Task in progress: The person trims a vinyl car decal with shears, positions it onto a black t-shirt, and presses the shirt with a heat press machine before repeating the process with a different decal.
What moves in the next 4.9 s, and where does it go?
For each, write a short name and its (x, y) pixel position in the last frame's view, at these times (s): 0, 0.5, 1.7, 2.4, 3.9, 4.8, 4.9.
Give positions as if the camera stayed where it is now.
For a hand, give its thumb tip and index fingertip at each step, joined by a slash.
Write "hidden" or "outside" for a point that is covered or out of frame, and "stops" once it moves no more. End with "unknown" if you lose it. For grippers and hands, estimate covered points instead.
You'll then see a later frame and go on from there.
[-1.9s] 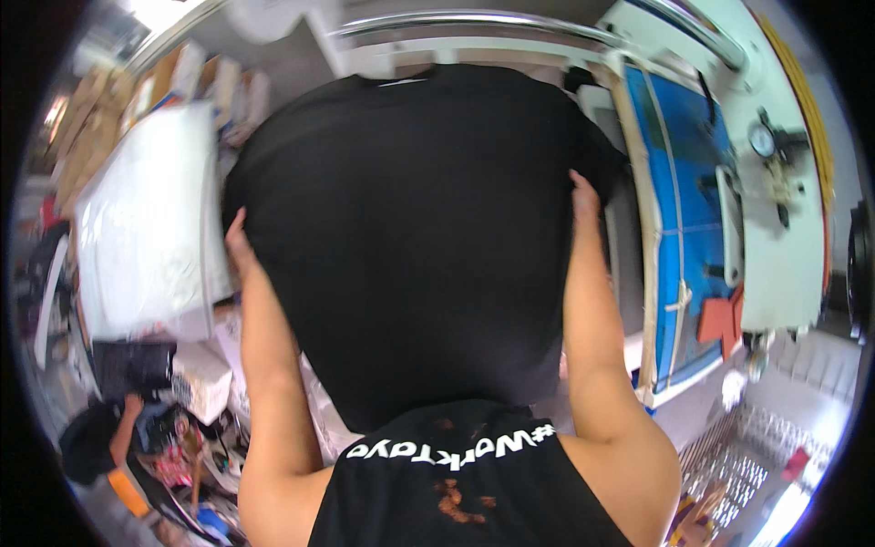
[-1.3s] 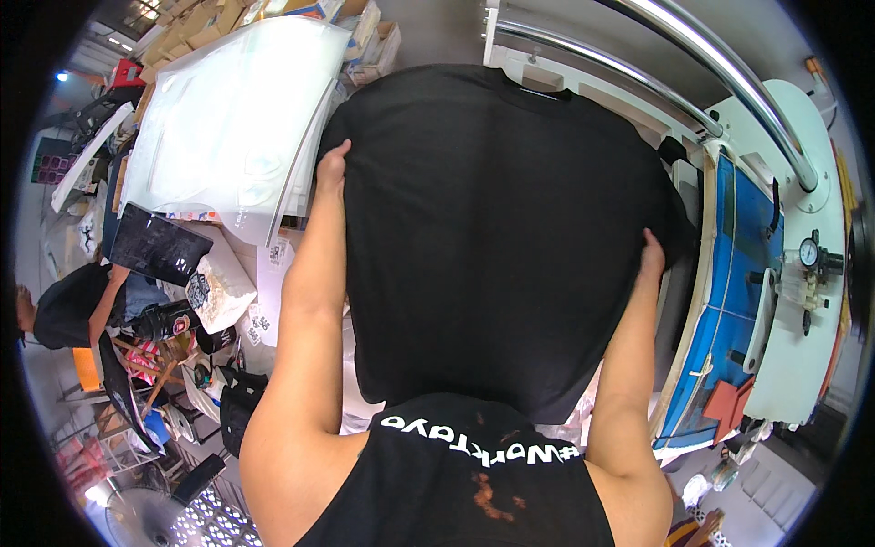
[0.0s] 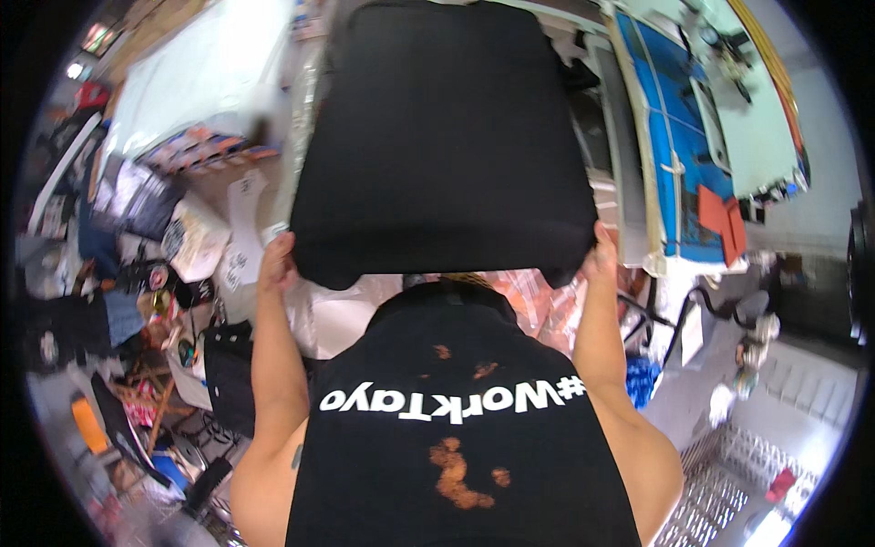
black t-shirt: (444, 148) (479, 149) stops
large checkered shield decal sheet: (205, 82) (209, 75) (380, 93) (439, 129) (446, 134) (429, 126) (430, 126)
black-handled shears: hidden hidden hidden (800, 163) (532, 278) (560, 272) (558, 275)
left hand: (287, 237)/(295, 234) (257, 141)/(251, 132) (470, 164)/(485, 129) (404, 139)/(414, 109) (454, 169)/(468, 152) (439, 118)/(428, 85) (441, 141)/(444, 108)
right hand: (591, 216)/(580, 210) (573, 243)/(568, 246) (816, 135)/(817, 138) (803, 172)/(801, 156) (527, 288)/(525, 274) (547, 293)/(552, 274) (546, 294)/(552, 275)

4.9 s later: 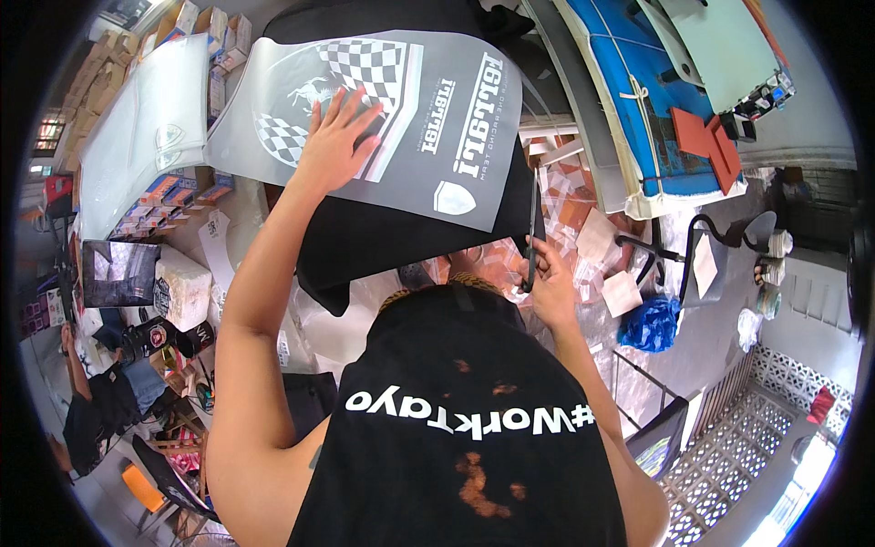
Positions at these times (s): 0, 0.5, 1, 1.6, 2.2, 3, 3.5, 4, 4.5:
large checkered shield decal sheet: (372, 116) (367, 114) (377, 116) (374, 119) (377, 122) (376, 143) (372, 151) (349, 129) (354, 139)
black-handled shears: (532, 239) (499, 240) (485, 220) (486, 201) (489, 188) (489, 153) (487, 114) (523, 147) (460, 233)
left hand: (372, 133)/(367, 98) (369, 139)/(354, 106) (463, 183)/(466, 161) (467, 182)/(475, 172) (472, 188)/(477, 174) (466, 209)/(470, 200) (456, 237)/(462, 226) (367, 173)/(356, 137) (409, 197)/(402, 164)
right hand: (523, 263)/(527, 241) (492, 263)/(490, 244) (478, 240)/(479, 228) (478, 209)/(478, 207) (483, 191)/(478, 193) (480, 152)/(479, 155) (477, 112)/(475, 119) (518, 174)/(514, 156) (457, 256)/(455, 240)

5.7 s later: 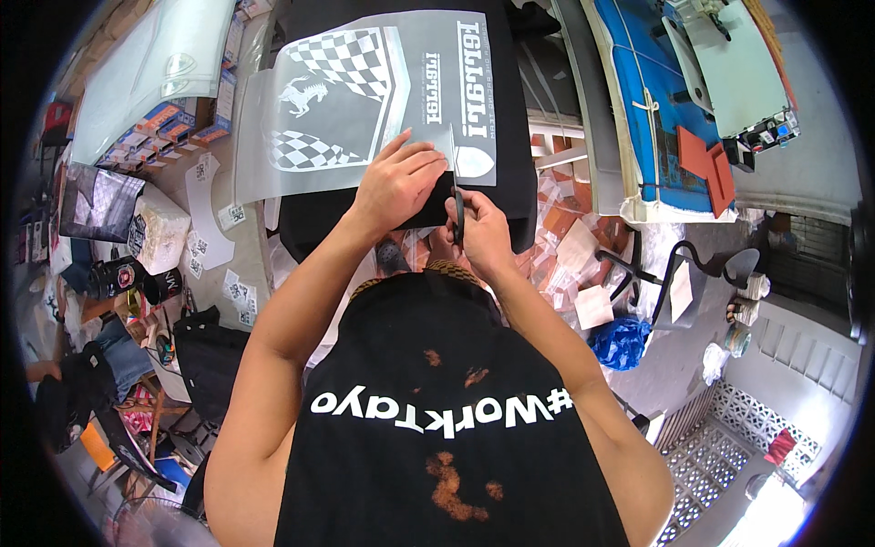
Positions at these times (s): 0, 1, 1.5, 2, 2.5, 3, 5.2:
large checkered shield decal sheet: (372, 107) (369, 134) (361, 143) (235, 284) (241, 358) stops
black-handled shears: (457, 189) (462, 138) (466, 81) (464, 81) (433, 67) (486, 219) (531, 206)
Ferrari lettering decal strip: hidden hidden (487, 123) (480, 128) (421, 120) (382, 135) (361, 151)
left hand: (433, 175)/(442, 166) (435, 205)/(444, 193) (429, 226)/(435, 213) (240, 402)/(243, 411) (215, 286)/(198, 274) (367, 179)/(385, 141) (349, 157)/(363, 127)
right hand: (446, 200)/(445, 197) (457, 149)/(451, 146) (460, 85)/(456, 85) (473, 111)/(478, 76) (433, 104)/(450, 73) (485, 242)/(481, 227) (517, 222)/(523, 207)

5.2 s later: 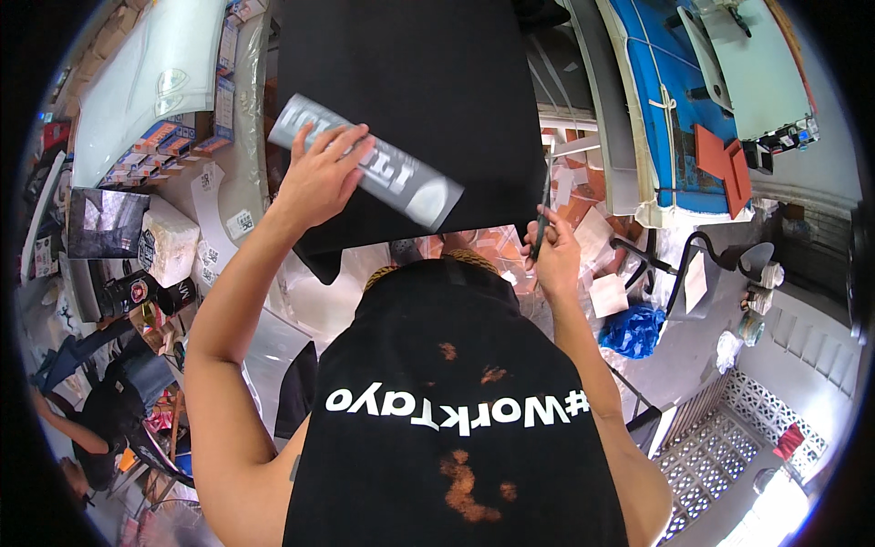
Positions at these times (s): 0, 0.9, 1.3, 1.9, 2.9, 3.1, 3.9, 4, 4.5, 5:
black-handled shears: (544, 208) (470, 209) (471, 211) (470, 194) hidden (811, 89) hidden hidden hidden hidden
Ferrari lettering decal strip: (366, 161) (370, 160) (370, 159) hidden (394, 68) (382, 32) (391, 3) (392, 2) stops
left hand: (354, 168)/(366, 136) (377, 181)/(361, 143) (376, 181)/(361, 143) unknown
right hand: (530, 226)/(536, 209) (463, 231)/(464, 215) (464, 239)/(466, 220) (462, 214)/(464, 201) unknown

